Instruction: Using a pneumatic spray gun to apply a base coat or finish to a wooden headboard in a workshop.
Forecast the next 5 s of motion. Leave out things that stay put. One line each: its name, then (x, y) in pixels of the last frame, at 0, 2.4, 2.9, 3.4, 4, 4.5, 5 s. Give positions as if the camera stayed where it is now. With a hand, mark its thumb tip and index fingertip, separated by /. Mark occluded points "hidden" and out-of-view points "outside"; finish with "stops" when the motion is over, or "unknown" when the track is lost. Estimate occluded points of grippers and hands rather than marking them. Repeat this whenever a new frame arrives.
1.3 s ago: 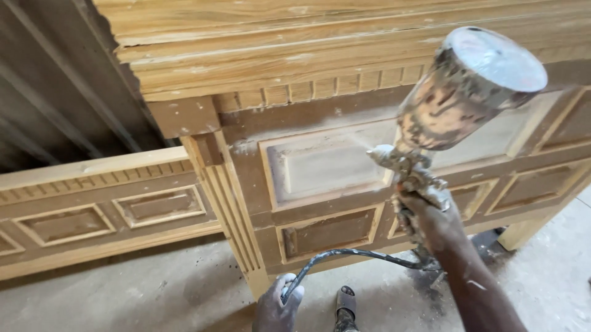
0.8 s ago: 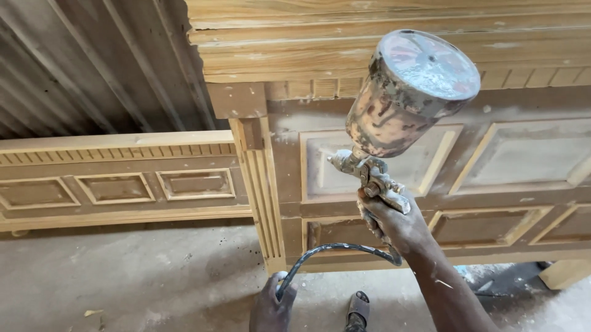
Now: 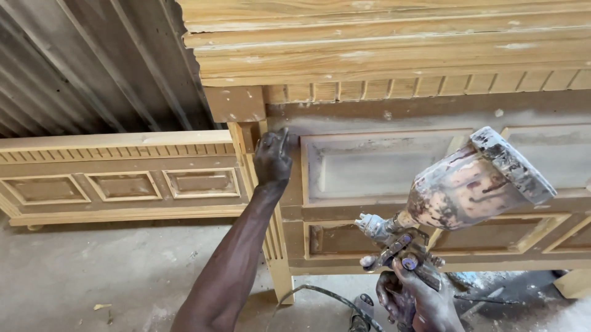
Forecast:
paint-stained spray gun: (439, 205) (447, 147) (399, 153) (515, 150) outside (447, 140) (407, 136)
black air hose: (328, 293) (344, 298) (323, 289) (364, 278) (387, 273) (345, 265) (330, 265)
right hand: (395, 258)/(375, 268) (400, 205)/(402, 208) (358, 209)/(359, 214) (449, 203)/(442, 207) (512, 210)/(503, 214) (397, 200)/(400, 202) (366, 196)/(372, 205)

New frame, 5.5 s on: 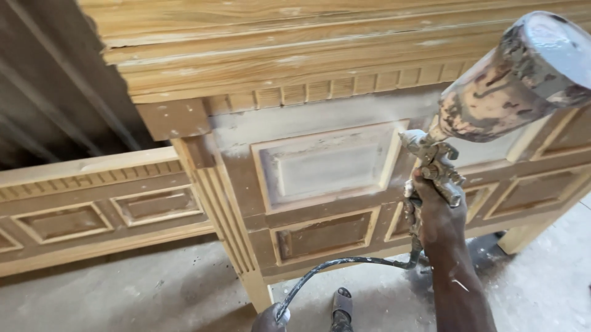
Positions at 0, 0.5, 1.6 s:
paint-stained spray gun: (466, 124) (536, 122) (331, 129)
black air hose: (340, 261) (364, 257) (293, 268)
left hand: (284, 316)/(286, 317) (300, 305)/(298, 302) (267, 328)/(266, 328)
right hand: (416, 175)/(414, 175) (472, 171)/(471, 170) (306, 191)/(317, 206)

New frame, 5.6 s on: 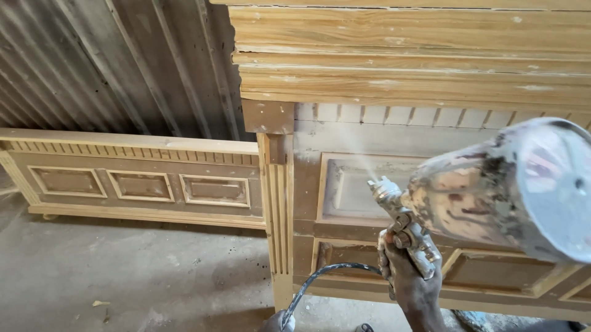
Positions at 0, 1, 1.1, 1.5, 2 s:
paint-stained spray gun: (443, 201) (376, 197) (364, 212) (342, 242) (334, 261)
black air hose: (328, 267) (308, 280) (309, 291) (301, 323) outside
left hand: (287, 318)/(295, 320) (268, 321)/(274, 323) (266, 328)/outside outside outside
right hand: (385, 239)/(386, 238) (350, 251)/(345, 248) (345, 263)/(341, 261) (325, 289)/(327, 298) (315, 305)/(315, 314)

